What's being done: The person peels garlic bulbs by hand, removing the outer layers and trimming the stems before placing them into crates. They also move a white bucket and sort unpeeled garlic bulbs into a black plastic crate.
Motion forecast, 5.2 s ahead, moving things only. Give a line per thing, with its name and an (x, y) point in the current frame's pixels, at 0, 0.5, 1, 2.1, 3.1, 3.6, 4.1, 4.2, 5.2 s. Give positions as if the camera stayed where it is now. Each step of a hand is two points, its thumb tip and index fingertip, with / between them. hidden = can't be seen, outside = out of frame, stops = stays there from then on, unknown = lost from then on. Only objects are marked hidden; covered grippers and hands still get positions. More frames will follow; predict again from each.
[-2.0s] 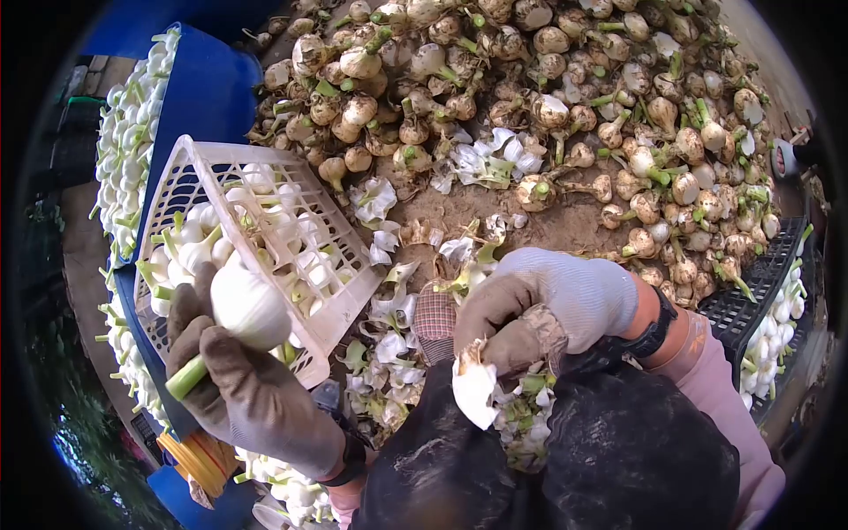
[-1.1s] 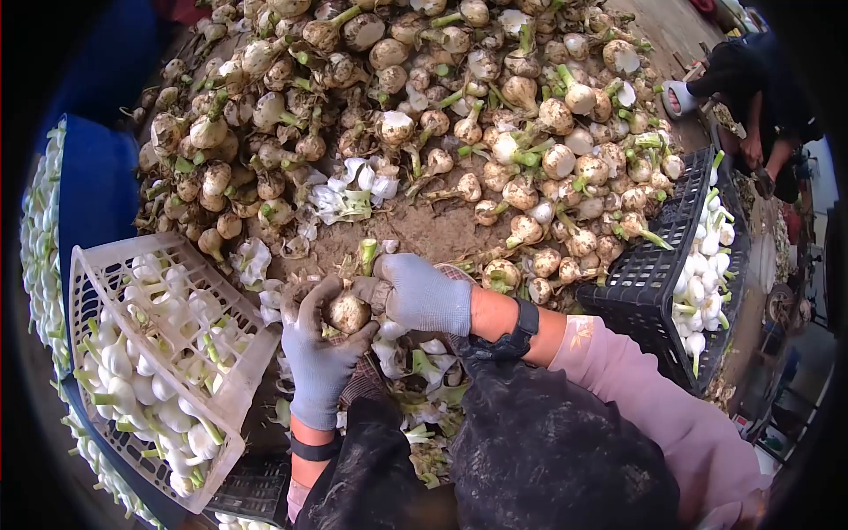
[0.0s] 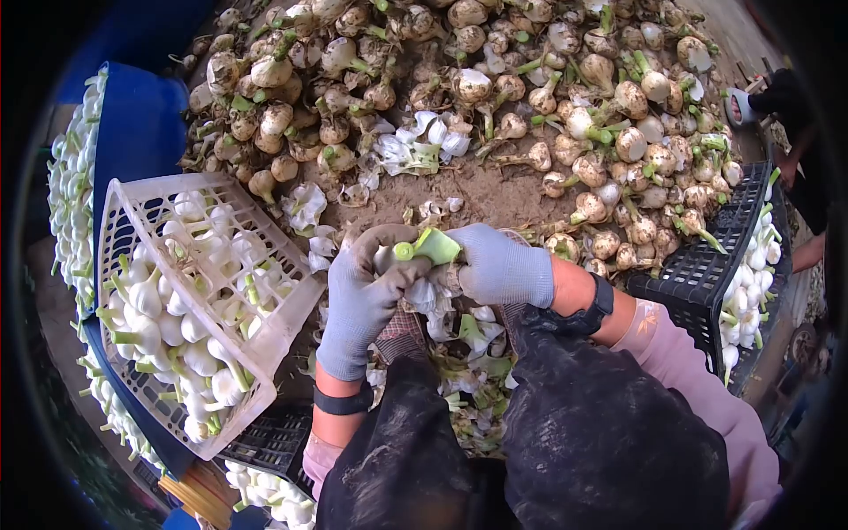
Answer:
garlic bulb with green stem: (394, 261) (278, 276) hidden hidden hidden hidden hidden hidden hidden
garlic bulb with green stem: (562, 249) (562, 249) (541, 235) (402, 244) (293, 284) (136, 379) hidden hidden hidden
garlic bulb with green stem: (472, 86) (472, 86) (472, 86) (472, 86) (472, 86) (472, 86) (410, 178) (411, 225) (393, 230)
left hand: (422, 259)/(402, 230) (224, 316)/(204, 254) (421, 274)/(393, 210) (370, 224)/(366, 199) (225, 261)/(284, 215) (126, 410)/(102, 389) (424, 231)/(384, 174) (430, 246)/(397, 191) (413, 245)/(383, 202)
right hand: (438, 276)/(427, 263) (500, 342)/(470, 324) (547, 239)/(552, 218) (440, 250)/(432, 243) (425, 271)/(401, 223) (440, 314)/(399, 293) (417, 173)/(413, 154) (420, 210)/(420, 202) (423, 237)/(412, 225)

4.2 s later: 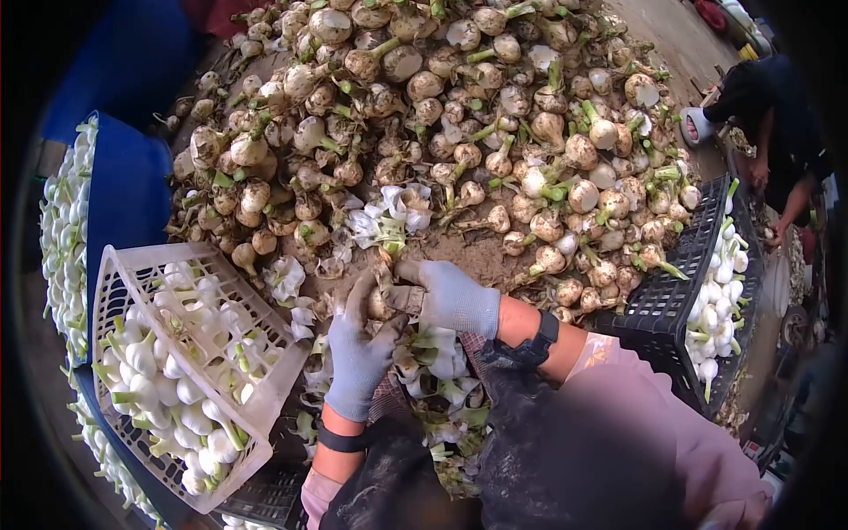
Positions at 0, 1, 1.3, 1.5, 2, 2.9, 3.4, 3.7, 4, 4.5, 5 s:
garlic bulb with green stem: (382, 299) (366, 304) (383, 322) (386, 326) (158, 431) hidden hidden hidden hidden hidden hidden
garlic bulb with green stem: (534, 182) (534, 182) (534, 182) (534, 182) (534, 182) (381, 322) (359, 313) (373, 325) (382, 325) (224, 401) hidden
left hand: (399, 316)/(367, 271) (384, 319)/(356, 279) (388, 312)/(371, 292) (357, 318)/(369, 313) (152, 476)/(127, 420) (409, 333)/(380, 287) (363, 331)/(351, 287) (346, 303)/(344, 290) (350, 306)/(363, 300) (212, 438)/(183, 396) (326, 310)/(311, 280)
right hand: (388, 286)/(389, 278) (393, 310)/(383, 299) (405, 333)/(389, 321) (425, 302)/(414, 286) (461, 368)/(439, 354) (395, 301)/(395, 303) (398, 307)/(390, 289) (396, 325)/(387, 316) (428, 290)/(429, 278) (463, 342)/(438, 322) (558, 161)/(553, 150)

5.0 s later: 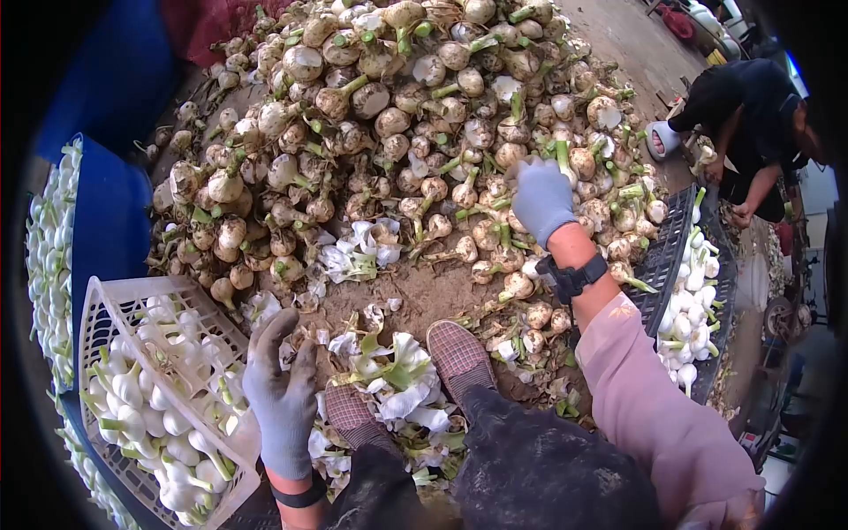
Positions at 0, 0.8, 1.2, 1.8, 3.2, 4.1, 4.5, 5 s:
garlic bulb with green stem: hidden (378, 340) (350, 344) (354, 356) (202, 439) stops
garlic bulb with green stem: hidden hidden hidden hidden (231, 237) (280, 306) (341, 358) (338, 358)
left hand: (303, 344)/(288, 317) (386, 356)/(360, 309) (363, 360)/(330, 313) (316, 341)/(314, 318) (300, 395)/(295, 363) (276, 335)/(251, 320) (347, 370)/(308, 342) (316, 368)/(304, 330)
right hand: (521, 190)/(517, 179) (374, 323)/(384, 308) (369, 333)/(380, 338) (376, 369)/(365, 358) (251, 264)/(229, 254) (282, 316)/(242, 302) (321, 349)/(344, 343) (348, 359)/(362, 341)

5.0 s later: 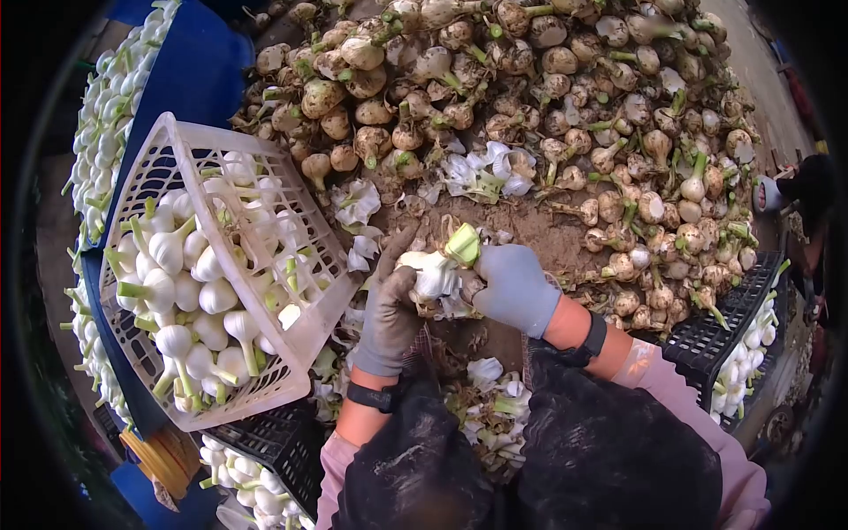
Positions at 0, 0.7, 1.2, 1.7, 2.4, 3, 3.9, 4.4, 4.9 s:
garlic bulb with green stem: (428, 274) (433, 290) (421, 298) (245, 355) (254, 351) stops
garlic bulb with green stem: hidden hidden hidden hidden (439, 273) (420, 265) (435, 271) (386, 288) (217, 338)
left hand: (426, 278)/(415, 232) (470, 290)/(456, 251) (385, 276)/(393, 256) (234, 442)/(196, 344) (465, 287)/(436, 240) (411, 262)/(410, 228) (404, 254)/(417, 254) (330, 323)/(335, 285) (397, 300)/(357, 242)
right hand: (455, 279)/(473, 264) (461, 307)/(454, 294) (518, 331)/(513, 327) (502, 51)/(511, 28) (449, 254)/(456, 254) (462, 266)/(471, 259) (505, 266)/(504, 257) (508, 309)/(496, 288) (416, 214)/(399, 203)

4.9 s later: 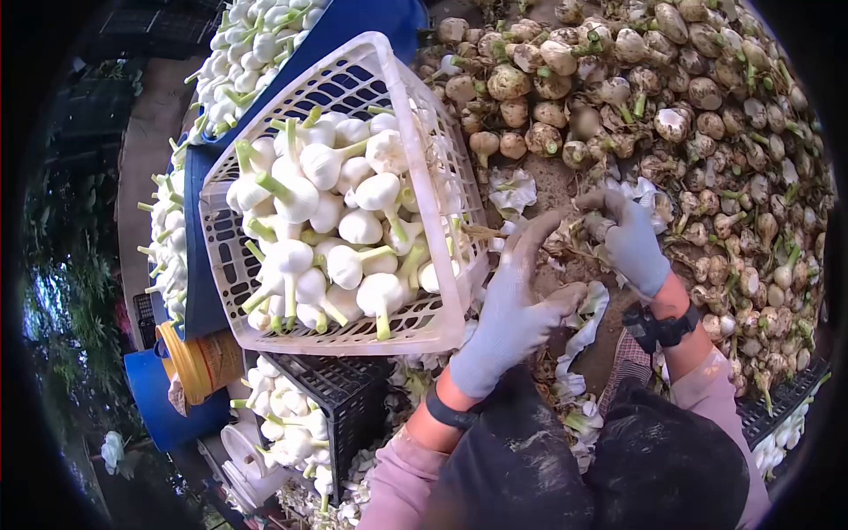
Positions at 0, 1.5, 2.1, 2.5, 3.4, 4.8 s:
garlic bulb with green stem: (572, 238) (567, 275) (609, 296) (589, 281) (591, 277) hidden
left hand: (574, 285)/(555, 223) (557, 261)/(539, 226) (587, 299)/(590, 289) (582, 289)/(581, 276) (562, 273)/(561, 257) (568, 312)/(568, 280)
right hand: (588, 219)/(577, 204) (593, 288)/(585, 284) (644, 278)/(640, 257) (607, 292)/(609, 276) (651, 264)/(651, 238) (571, 187)/(559, 168)

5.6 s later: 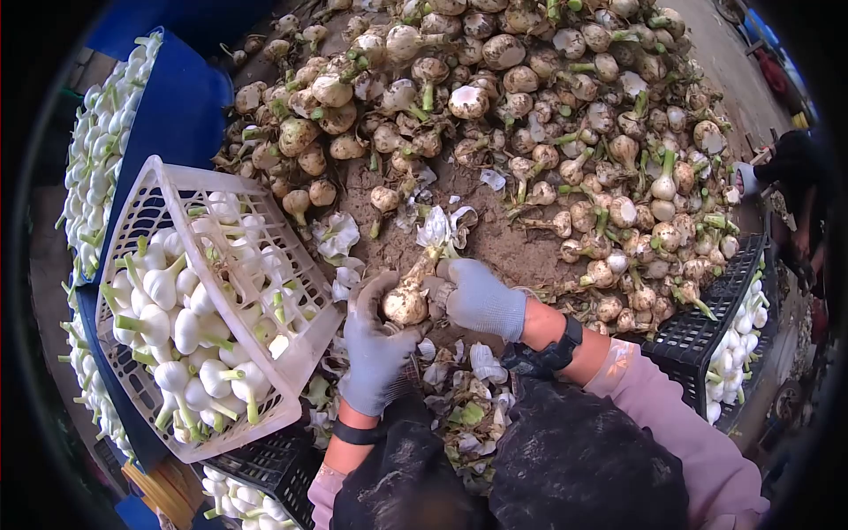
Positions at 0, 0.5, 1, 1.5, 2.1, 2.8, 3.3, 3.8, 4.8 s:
garlic bulb with green stem: (405, 305) (406, 288) (411, 293) (380, 292) (167, 380) hidden hidden hidden hidden
garlic bulb with green stem: (571, 171) (571, 171) (571, 171) (571, 171) (565, 192) (445, 301) (414, 299) (402, 288) (240, 373)
left hand: (424, 320)/(387, 273) (428, 296)/(398, 256) (439, 302)/(423, 275) (333, 287)/(364, 265) (195, 413)/(150, 383) (460, 321)/(435, 262) (417, 305)/(409, 264) (414, 303)/(390, 271) (239, 415)/(215, 372)
right hand: (422, 283)/(430, 298) (436, 286)/(426, 278) (437, 314)/(430, 299) (494, 379)/(491, 373) (566, 172)/(574, 141) (451, 276)/(462, 281) (448, 288)/(453, 283) (440, 299)/(432, 293) (424, 294)/(395, 282)

